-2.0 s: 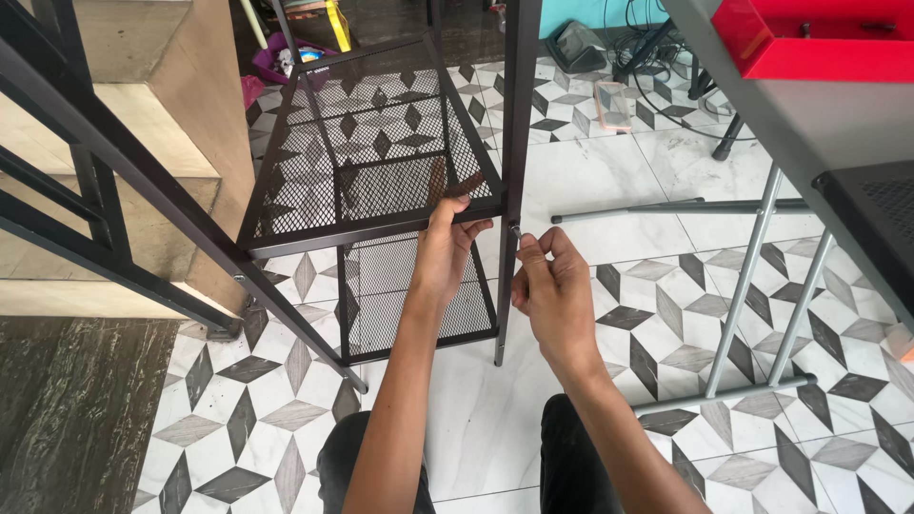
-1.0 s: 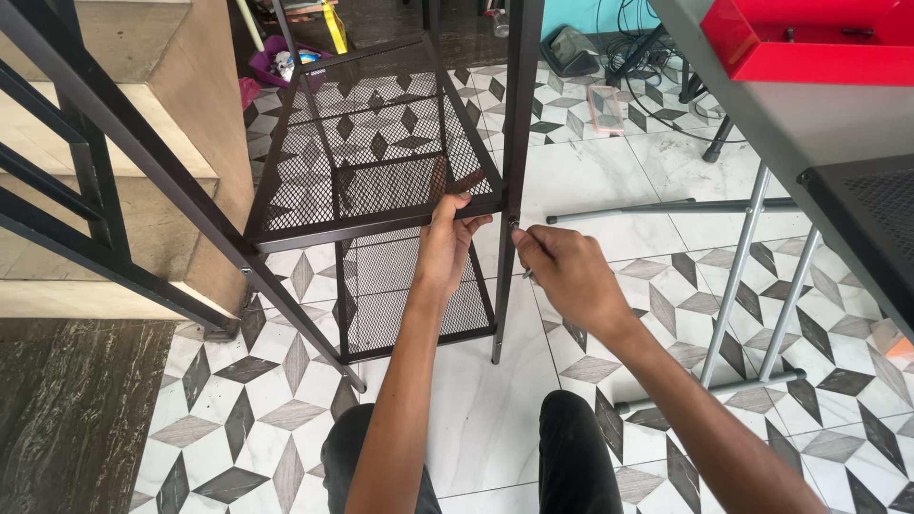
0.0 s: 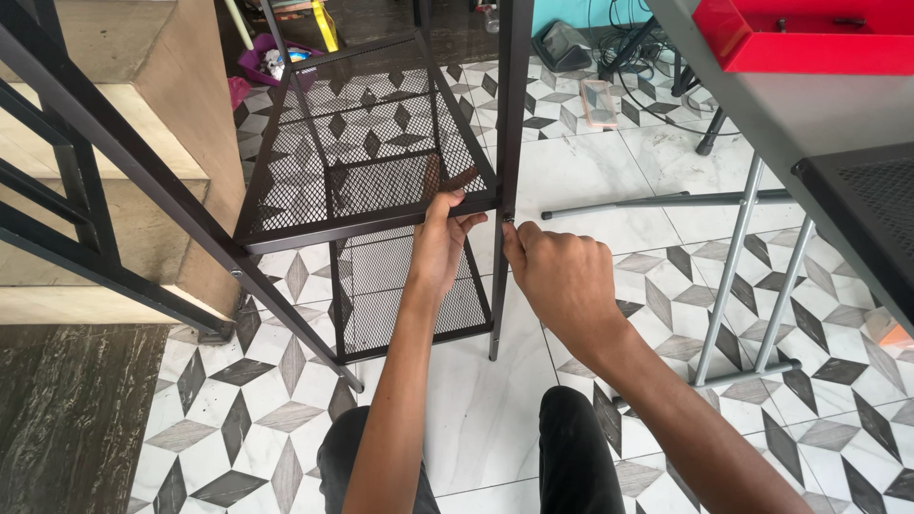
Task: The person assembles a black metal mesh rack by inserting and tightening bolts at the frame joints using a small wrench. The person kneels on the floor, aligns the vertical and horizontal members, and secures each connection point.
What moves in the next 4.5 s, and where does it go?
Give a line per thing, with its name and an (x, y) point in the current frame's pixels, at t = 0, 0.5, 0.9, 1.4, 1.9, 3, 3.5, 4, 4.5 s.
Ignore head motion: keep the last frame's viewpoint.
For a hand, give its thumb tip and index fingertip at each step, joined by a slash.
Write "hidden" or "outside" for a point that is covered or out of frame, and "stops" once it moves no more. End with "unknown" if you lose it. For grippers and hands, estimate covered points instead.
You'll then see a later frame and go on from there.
small silver hex wrench: (511, 226) (510, 222) (510, 226) (527, 253) (508, 264) (515, 236) stops
left hand: (456, 191)/(473, 195) (456, 191)/(473, 195) (457, 192)/(473, 192) (499, 260)/(513, 269) (496, 251)/(505, 281) (483, 194)/(508, 174) (481, 203)/(504, 180) (481, 198)/(509, 188) (479, 201)/(505, 180)
right hand: (504, 229)/(532, 257) (525, 211)/(534, 260) (526, 220)/(532, 268) (541, 229)/(525, 250) (514, 269)/(522, 258) (518, 254)/(522, 240) (514, 261)/(523, 247) (522, 257)/(532, 247) (524, 262)/(534, 252)

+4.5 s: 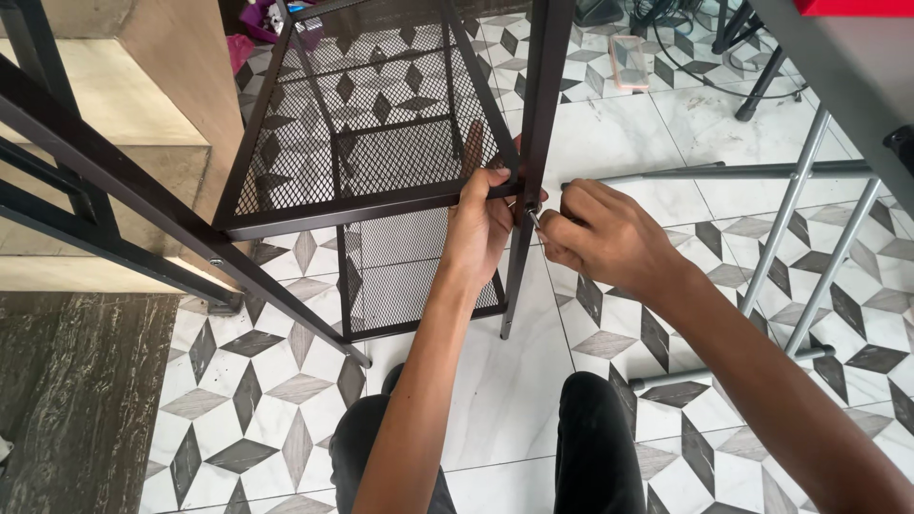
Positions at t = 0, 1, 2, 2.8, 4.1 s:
small silver hex wrench: (536, 220) (530, 210) (507, 220) hidden (542, 203)
left hand: (498, 172)/(528, 147) (494, 177)/(505, 186) (491, 164)/(503, 179) (469, 165)/(496, 196) (524, 185)/(513, 157)
right hand: (546, 241)/(558, 232) (532, 217)/(500, 235) (542, 197)/(512, 232) (498, 230)/(497, 210) (558, 200)/(570, 189)

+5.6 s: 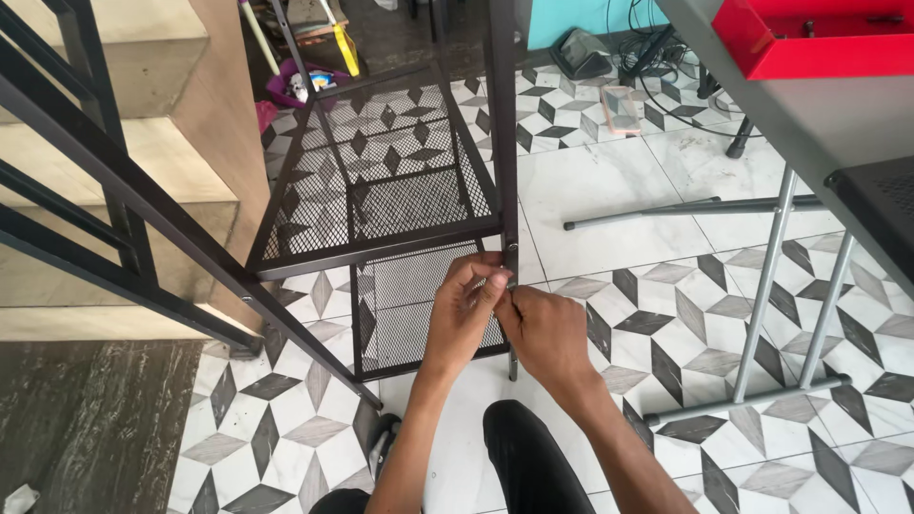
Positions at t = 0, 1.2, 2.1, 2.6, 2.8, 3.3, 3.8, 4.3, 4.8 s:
small silver hex wrench: (510, 284) (505, 253) (506, 248) (510, 248) (512, 251) (507, 251) (507, 253) (518, 255) (530, 256)
left hand: (502, 276)/(506, 279) (479, 235)/(500, 233) (493, 243)/(501, 226) (488, 243)/(503, 227) (491, 246)/(499, 224) (491, 247)/(499, 226) (495, 249)/(501, 231) (469, 243)/(502, 230) (498, 250)/(501, 235)
right hand: (498, 296)/(519, 319) (506, 256)/(516, 253) (499, 255)/(507, 273) (518, 255)/(491, 286) (522, 254)/(512, 290) (503, 259)/(516, 255) (505, 269)/(530, 261) (506, 249)/(476, 274) (532, 261)/(509, 279)

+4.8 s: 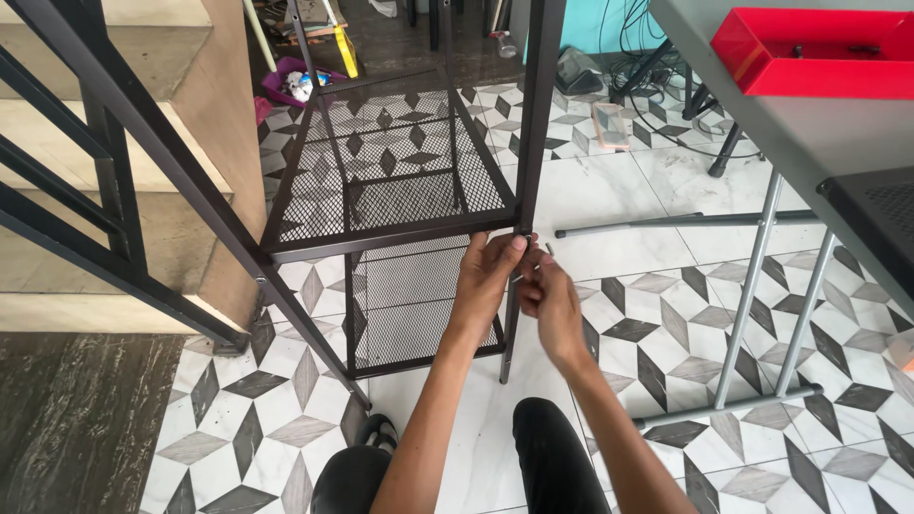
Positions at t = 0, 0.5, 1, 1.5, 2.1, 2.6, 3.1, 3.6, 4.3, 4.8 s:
small silver hex wrench: (548, 250) (528, 246) (530, 242) (527, 245) (521, 237) (527, 247) (534, 258) (540, 268) (526, 238) (525, 243)
left hand: (519, 242)/(518, 229) (515, 241)/(519, 222) (515, 241)/(517, 218) (515, 243)/(516, 220) (503, 241)/(515, 223) (481, 235)/(510, 231) (489, 226)/(518, 233) (522, 247)/(517, 218) (514, 238)/(513, 212) (515, 239)/(511, 212)
right hand: (551, 254)/(527, 272) (528, 253)/(519, 271) (528, 252)/(532, 267) (524, 252)/(546, 271) (515, 241)/(516, 267) (538, 242)/(502, 265) (530, 243)/(499, 262) (550, 262)/(533, 279) (526, 245)/(540, 255) (531, 253)/(558, 264)

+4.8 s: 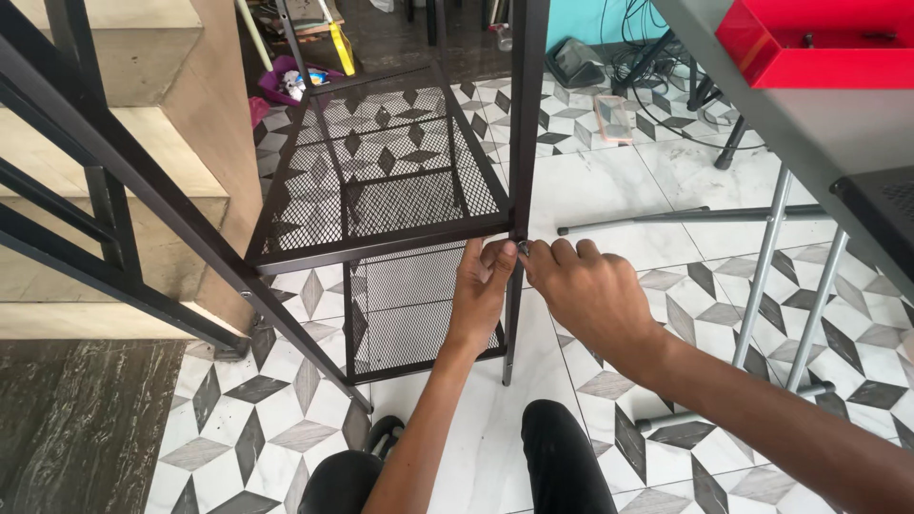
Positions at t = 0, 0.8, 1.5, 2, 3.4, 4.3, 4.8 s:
left hand: (514, 246)/(510, 217) (500, 240)/(513, 249) (513, 248)/(512, 221) (519, 248)/(517, 223) (486, 236)/(515, 238) (514, 251)/(514, 225) (513, 251)/(510, 224)
right hand: (531, 261)/(559, 272) (534, 253)/(528, 294) (526, 262)/(547, 263) (533, 265)/(551, 261) (520, 251)/(536, 257) (527, 252)/(533, 266) (526, 265)/(543, 266)

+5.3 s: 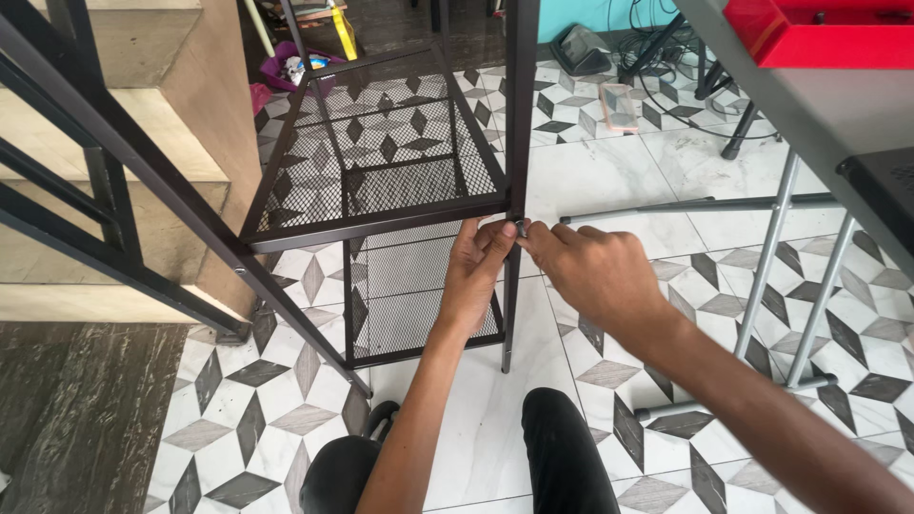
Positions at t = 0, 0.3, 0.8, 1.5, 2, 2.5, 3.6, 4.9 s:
small silver hex wrench: (521, 228) (523, 228) (529, 227) (529, 231) (527, 237) (526, 238) (505, 275) (538, 255)
left hand: (512, 229)/(512, 203) (511, 228)/(511, 201) (516, 226)/(514, 201) (477, 189)/(501, 199) (485, 196)/(514, 177) (482, 203)/(519, 192) (484, 197)/(490, 207) (485, 195)/(495, 209)
right hand: (532, 245)/(545, 234) (542, 245)/(543, 228) (527, 240)/(545, 242) (530, 238)/(526, 256) (527, 251)/(541, 260) (518, 243)/(491, 263) (519, 279)/(522, 268) (558, 255)/(555, 295)

